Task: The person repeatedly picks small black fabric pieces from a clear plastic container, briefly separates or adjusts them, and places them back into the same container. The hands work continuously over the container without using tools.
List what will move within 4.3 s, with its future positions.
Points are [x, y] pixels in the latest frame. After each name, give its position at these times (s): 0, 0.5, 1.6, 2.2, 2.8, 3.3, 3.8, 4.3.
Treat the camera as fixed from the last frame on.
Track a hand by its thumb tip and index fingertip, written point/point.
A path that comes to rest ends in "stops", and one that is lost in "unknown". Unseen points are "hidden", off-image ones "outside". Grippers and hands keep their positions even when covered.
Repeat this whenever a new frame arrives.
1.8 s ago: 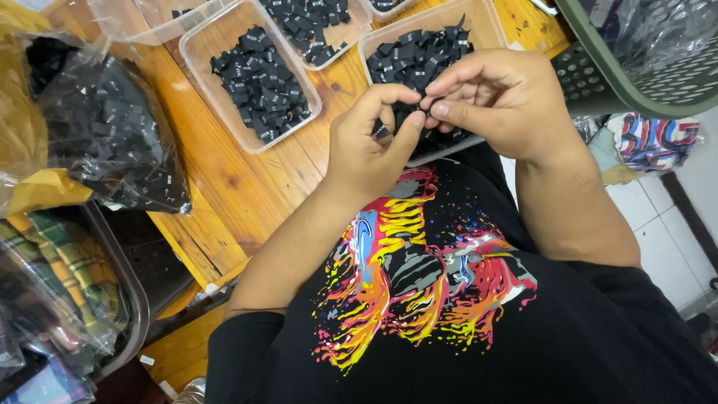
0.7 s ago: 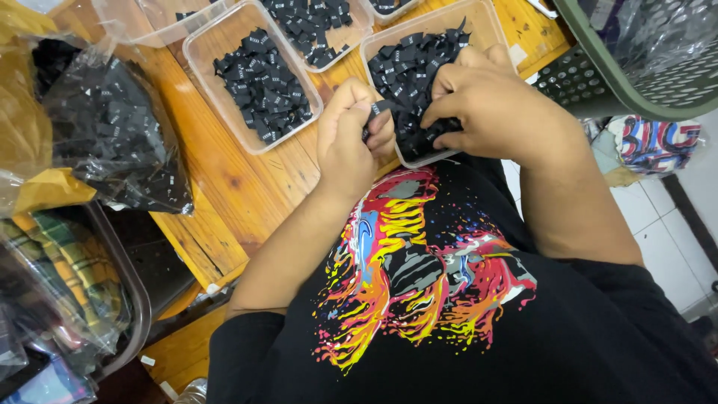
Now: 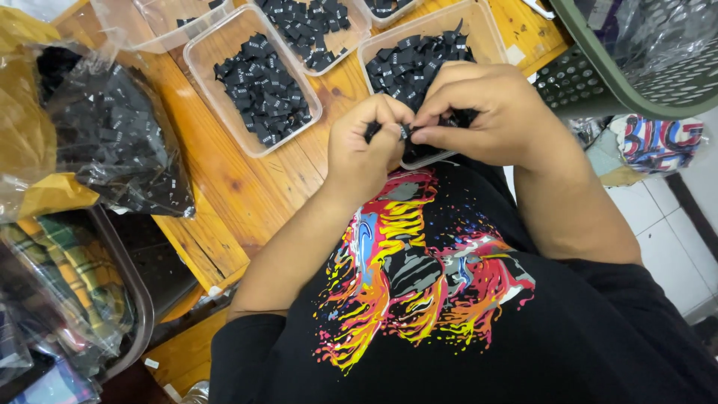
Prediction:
bunch of small black fabric labels: [374, 131] [382, 140] [384, 143] [363, 136] [361, 134] [362, 135] [364, 134] hidden
small black fabric label: hidden hidden hidden hidden hidden hidden [466, 81] [411, 109]
left hand: [396, 119]/[391, 139] [402, 128]/[399, 146] [376, 94]/[402, 128] [351, 83]/[366, 124] [352, 87]/[365, 127] [353, 86]/[367, 128] [354, 87]/[370, 122] [388, 100]/[403, 109]
right hand: [411, 135]/[419, 124] [407, 133]/[407, 120] [387, 128]/[395, 135] [497, 100]/[484, 85] [475, 115]/[467, 93] [467, 101]/[477, 96] [476, 79]/[465, 78] [422, 103]/[427, 103]

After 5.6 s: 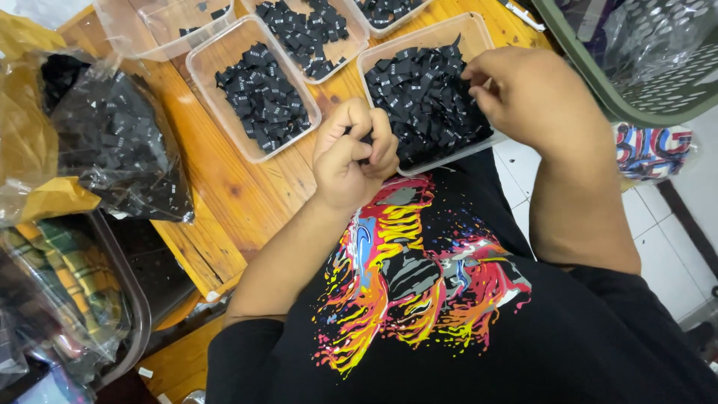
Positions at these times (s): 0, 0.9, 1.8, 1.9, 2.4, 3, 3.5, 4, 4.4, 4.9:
bunch of small black fabric labels: [366, 141] [353, 135] [376, 125] [378, 125] [376, 135] [373, 147] [376, 145] [373, 140] [370, 137] [367, 132]
small black fabric label: hidden hidden hidden hidden hidden hidden hidden [431, 122] [417, 124] [402, 120]
left hand: [371, 154]/[355, 141] [373, 146]/[362, 139] [384, 137]/[400, 120] [391, 132]/[401, 124] [378, 111]/[375, 139] [377, 106]/[378, 137] [377, 105]/[379, 136] [386, 107]/[398, 125] [406, 120]/[409, 135] [393, 110]/[403, 121]
right hand: [480, 95]/[469, 79] [440, 130]/[439, 103] [461, 105]/[450, 89] [460, 105]/[448, 88] [482, 77]/[466, 45] [451, 119]/[433, 108] [450, 120]/[429, 107] [440, 121]/[430, 107] [420, 116]/[421, 104] [473, 61]/[470, 50]

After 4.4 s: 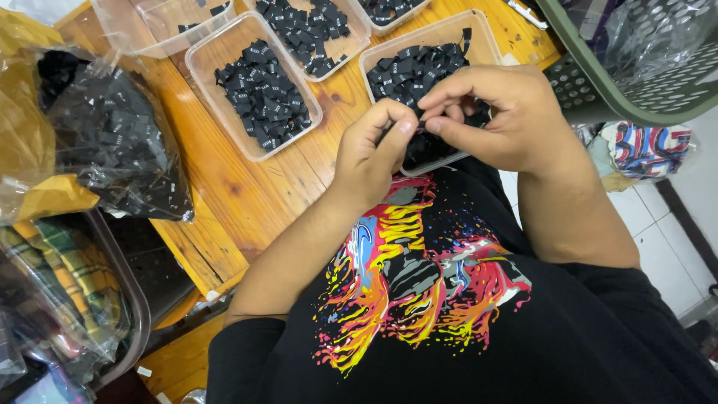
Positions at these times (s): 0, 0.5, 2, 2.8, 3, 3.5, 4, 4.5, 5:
bunch of small black fabric labels: [373, 136] [370, 131] [354, 135] [357, 135] [358, 137] [362, 142] [368, 145] [369, 147] [338, 136]
small black fabric label: [421, 123] [406, 120] hidden hidden hidden hidden hidden hidden hidden
left hand: [409, 120]/[412, 135] [396, 110]/[407, 121] [343, 98]/[361, 127] [347, 100]/[367, 132] [352, 103]/[367, 132] [359, 104]/[372, 136] [366, 108]/[376, 136] [369, 110]/[379, 139] [325, 102]/[344, 135]
right hand: [424, 116]/[425, 104] [477, 60]/[475, 49] [444, 102]/[438, 65] [468, 95]/[459, 73] [439, 107]/[432, 77] [449, 101]/[442, 94] [446, 103]/[450, 89] [430, 121]/[446, 115] [450, 101]/[442, 86]

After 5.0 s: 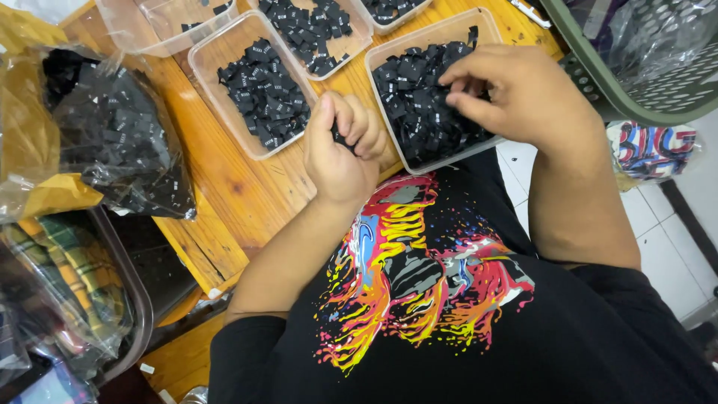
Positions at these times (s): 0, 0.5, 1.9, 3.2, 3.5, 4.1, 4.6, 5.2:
left hand: [327, 100]/[346, 133] [330, 101]/[348, 135] [340, 98]/[355, 131] stops
right hand: [453, 99]/[444, 84] [441, 116]/[438, 97] [463, 84]/[450, 72] [450, 106]/[440, 89] [470, 97]/[462, 88] [434, 136]/[420, 72] [465, 86]/[457, 79] [484, 74]/[471, 65]

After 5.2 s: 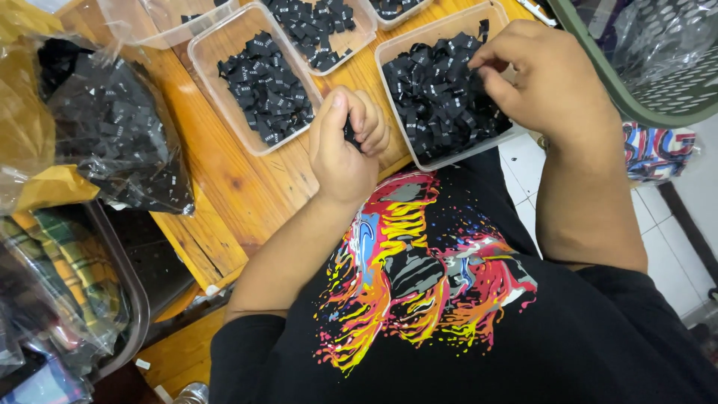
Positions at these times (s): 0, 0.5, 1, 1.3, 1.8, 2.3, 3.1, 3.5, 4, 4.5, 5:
bunch of small black fabric labels: [350, 132] [353, 134] [353, 134] [354, 134] [355, 135] [355, 133] [354, 135] [355, 135] [357, 137] [358, 138] [362, 142]
left hand: [343, 95]/[358, 130] [345, 97]/[360, 131] [346, 98]/[361, 133] [348, 99]/[362, 132] [349, 100]/[363, 132] [350, 98]/[363, 131] [347, 98]/[361, 131] [349, 98]/[360, 132] [351, 100]/[363, 134] [355, 101]/[365, 133] [358, 104]/[368, 136]
right hand: [490, 73]/[477, 63] [447, 118]/[432, 84] [474, 82]/[459, 42] [447, 151]/[429, 67] [471, 104]/[441, 71] [451, 107]/[436, 59] [457, 129]/[433, 92] [479, 111]/[468, 88] [435, 113]/[412, 70] [430, 135]/[418, 106] [428, 113]/[430, 53]

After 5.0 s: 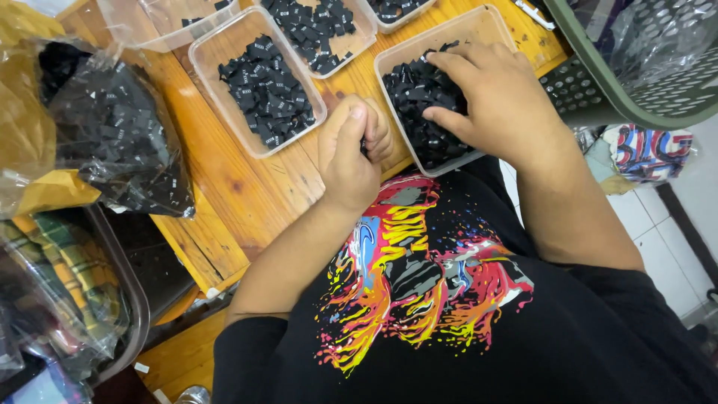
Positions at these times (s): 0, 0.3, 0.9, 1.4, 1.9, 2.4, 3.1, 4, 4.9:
bunch of small black fabric labels: [363, 145] [366, 147] hidden hidden [362, 143] [358, 145] [349, 137] [357, 138] [356, 137]
left hand: [360, 107]/[369, 139] [367, 108]/[369, 139] [371, 109]/[371, 144] [366, 106]/[366, 137] [360, 104]/[364, 136] [354, 104]/[357, 137] [343, 98]/[351, 130] [341, 88]/[356, 128] [344, 91]/[357, 129]
right hand: [428, 115]/[430, 56] [418, 109]/[427, 80] [423, 135]/[423, 69] [451, 117]/[439, 81] [461, 91]/[448, 70] [492, 66]/[460, 32] [481, 59]/[479, 52] [508, 106]/[506, 93] [493, 99]/[485, 87]

